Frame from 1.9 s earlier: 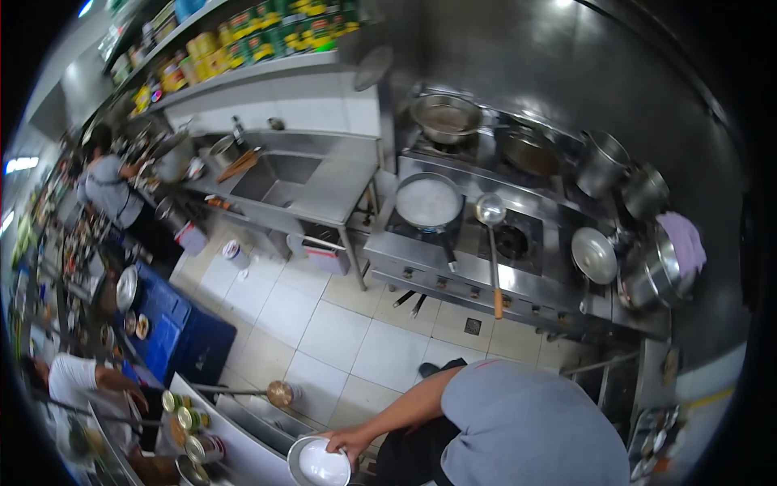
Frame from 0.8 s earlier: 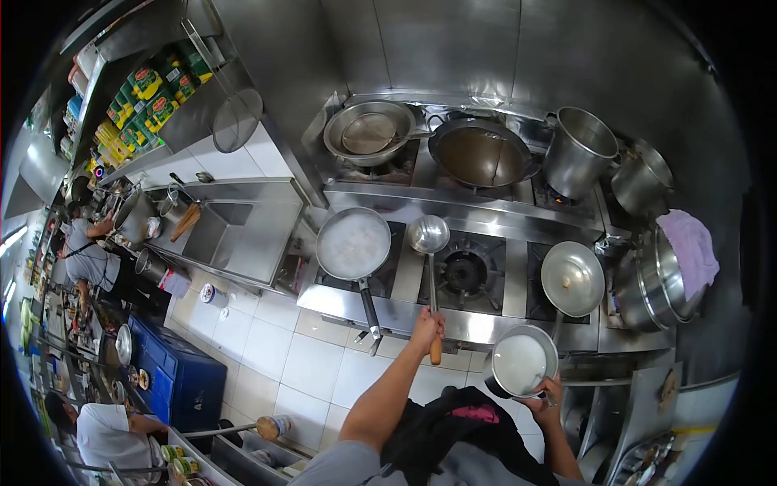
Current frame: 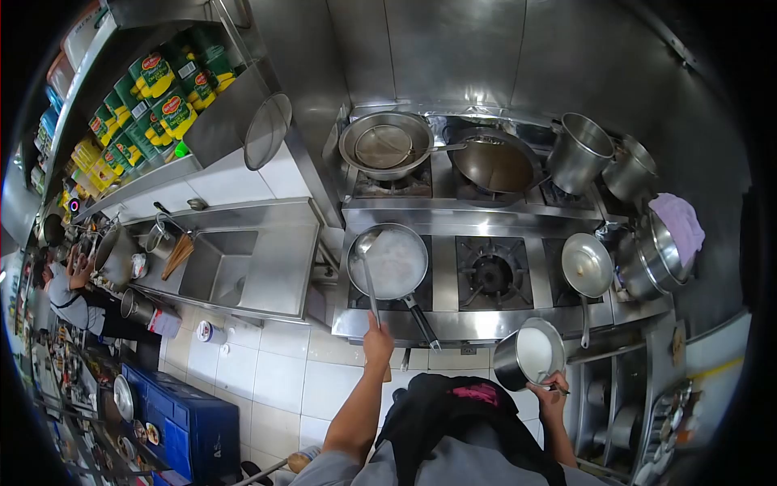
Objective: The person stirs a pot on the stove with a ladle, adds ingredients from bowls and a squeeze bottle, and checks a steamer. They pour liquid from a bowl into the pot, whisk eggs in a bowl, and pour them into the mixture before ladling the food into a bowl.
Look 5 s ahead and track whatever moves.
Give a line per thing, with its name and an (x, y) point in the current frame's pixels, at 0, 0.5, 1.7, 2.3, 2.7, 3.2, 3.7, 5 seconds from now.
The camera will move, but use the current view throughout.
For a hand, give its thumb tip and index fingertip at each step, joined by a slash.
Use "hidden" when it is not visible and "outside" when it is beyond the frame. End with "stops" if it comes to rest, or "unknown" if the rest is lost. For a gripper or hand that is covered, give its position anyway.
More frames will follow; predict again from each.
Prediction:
small steel pot of white slurry: (531, 355) (514, 364) (536, 333) (533, 333) (534, 350) (628, 365) (675, 369) (679, 370)
long steel ladle with wooden handle: (370, 292) (389, 297) (388, 310) (363, 293) (379, 297) (469, 295) (560, 288) (666, 392)
left hand: (384, 321)/(368, 308) (379, 347)/(375, 322) (389, 333)/(390, 338) (364, 320)/(355, 302) (382, 335)/(374, 319) unknown
right hand: (528, 385)/(546, 384) (508, 395)/(527, 395) (535, 361)/(553, 360) (533, 362)/(551, 359) (531, 380)/(549, 379) unknown

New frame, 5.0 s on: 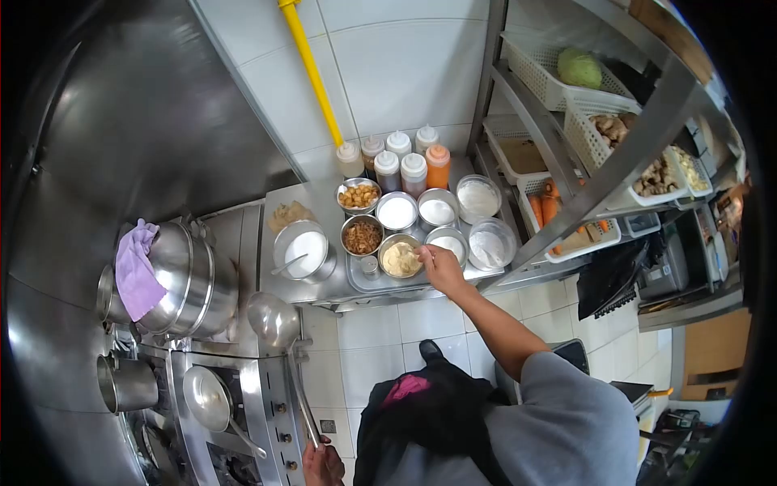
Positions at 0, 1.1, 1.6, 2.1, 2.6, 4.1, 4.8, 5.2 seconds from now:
long steel ladle with wooden handle: (295, 377) (368, 326) (374, 322) (380, 320) (343, 340) (342, 345) (286, 482) outside
small metal seasoning spoon: (410, 256) (459, 230) (457, 249) (442, 242) (412, 244) (412, 252) hidden hidden
left hand: (321, 443)/(328, 442) (367, 401)/(370, 387) (374, 393)/(376, 376) (375, 391)/(374, 373) (351, 405)/(349, 388) (349, 413)/(350, 399) outside outside
right hand: (423, 246)/(418, 250) (480, 232)/(473, 239) (478, 241)/(468, 248) (468, 235)/(456, 243) (424, 237)/(421, 244) (419, 249)/(420, 244) (376, 135)/(379, 122) (305, 126)/(322, 108)

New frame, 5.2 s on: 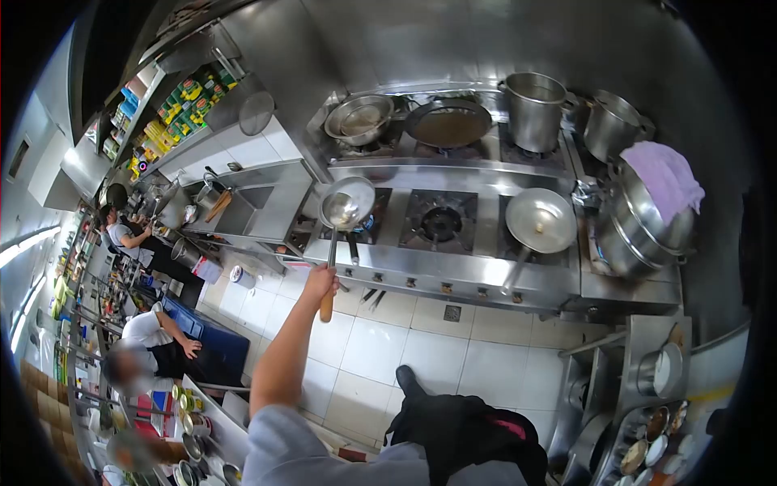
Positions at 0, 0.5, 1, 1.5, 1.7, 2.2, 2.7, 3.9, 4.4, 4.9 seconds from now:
long steel ladle with wooden handle: (334, 245) (331, 231) (314, 223) (332, 221) (319, 222) (307, 228) (310, 234) (308, 231) (307, 222) (317, 228)
squeeze bottle of dark sauce: hidden (516, 314) (393, 240) (378, 232) (366, 223) (347, 219) (350, 225) (361, 225) stops
left hand: (334, 267)/(335, 269) (337, 240)/(338, 238) (315, 245)/(308, 233) (329, 232)/(333, 232) (316, 240)/(315, 234) (307, 251)/(303, 241) (311, 250)/(310, 244) (305, 247)/(303, 238) (305, 245)/(302, 229) (315, 240)/(318, 240)

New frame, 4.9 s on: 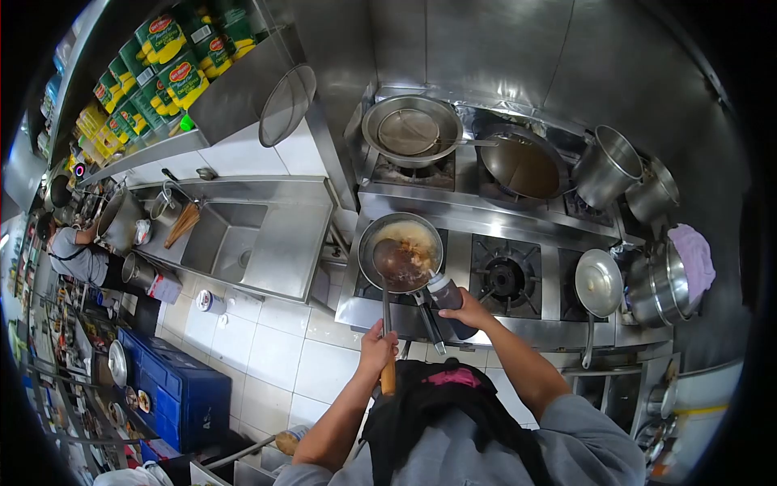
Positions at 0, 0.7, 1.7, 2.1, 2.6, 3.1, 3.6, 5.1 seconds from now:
long steel ladle with wooden handle: (386, 306) (394, 272) (368, 300) (391, 312) (373, 290) (387, 312) (382, 288) (378, 294)
squeeze bottle of dark sauce: (452, 305) (472, 327) (447, 307) (447, 310) (455, 313) (448, 308) (465, 308) (497, 342)
left hand: (394, 330)/(383, 318) (385, 311)/(380, 290) (368, 330)/(357, 310) (393, 332)/(384, 321) (369, 325)/(359, 299) (391, 336)/(376, 321) (371, 328)/(362, 301) (367, 327)/(357, 310)
right hand: (440, 311)/(450, 290) (462, 339)/(474, 311) (433, 304)/(440, 301) (436, 311)/(444, 301) (444, 317)/(451, 298) (433, 302)/(444, 304) (456, 317)/(468, 292) (486, 352)/(499, 329)

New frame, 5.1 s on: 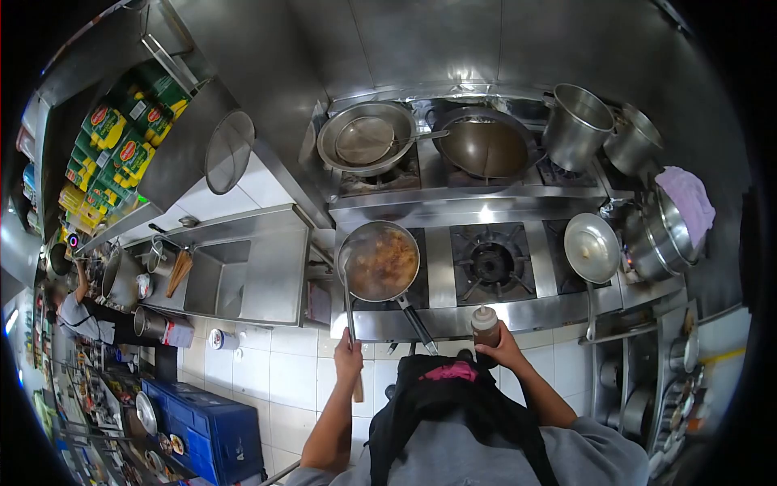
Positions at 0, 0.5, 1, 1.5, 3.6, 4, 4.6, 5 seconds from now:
long steel ladle with wooden handle: (348, 310) (389, 312) (366, 295) (358, 324) (564, 285) stops
squeeze bottle of dark sauce: (487, 333) (499, 333) (496, 320) (436, 306) hidden hidden hidden hidden
left hand: (357, 340)/(345, 325) (380, 333)/(380, 331) (360, 362)/(346, 342) (369, 369)/(358, 356) unknown
right hand: (476, 345)/(487, 319) (487, 346)/(497, 320) (486, 334)/(493, 305) (424, 306)/(424, 299) unknown

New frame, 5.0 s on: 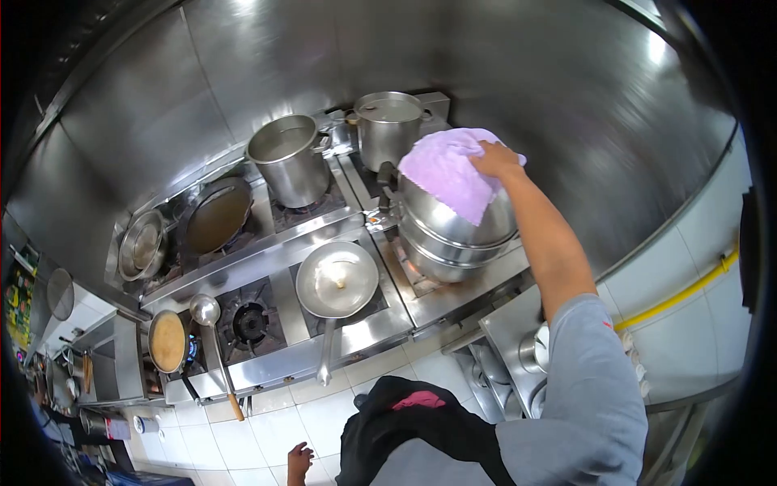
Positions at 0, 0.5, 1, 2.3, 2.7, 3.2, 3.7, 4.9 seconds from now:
domed steel steamer lid: (459, 194) (459, 192) (476, 159) (465, 197) (459, 199) (458, 200) (457, 201) hidden
purple cloth: (456, 169) (455, 167) (496, 125) (463, 165) (454, 169) (458, 166) (455, 168) hidden
left hand: (308, 447)/(306, 440) (322, 469)/(320, 464) (338, 464)/(336, 459) (345, 469)/(341, 462) (363, 478)/(361, 473) (344, 479)/(340, 473) (352, 484)/(352, 481) outside
right hand: (472, 155)/(481, 137) (475, 152)/(481, 138) (512, 110)/(514, 106) (478, 148)/(483, 135) (471, 151)/(478, 138) (470, 149)/(481, 139) (464, 154)/(484, 139) (233, 420)/(232, 418)

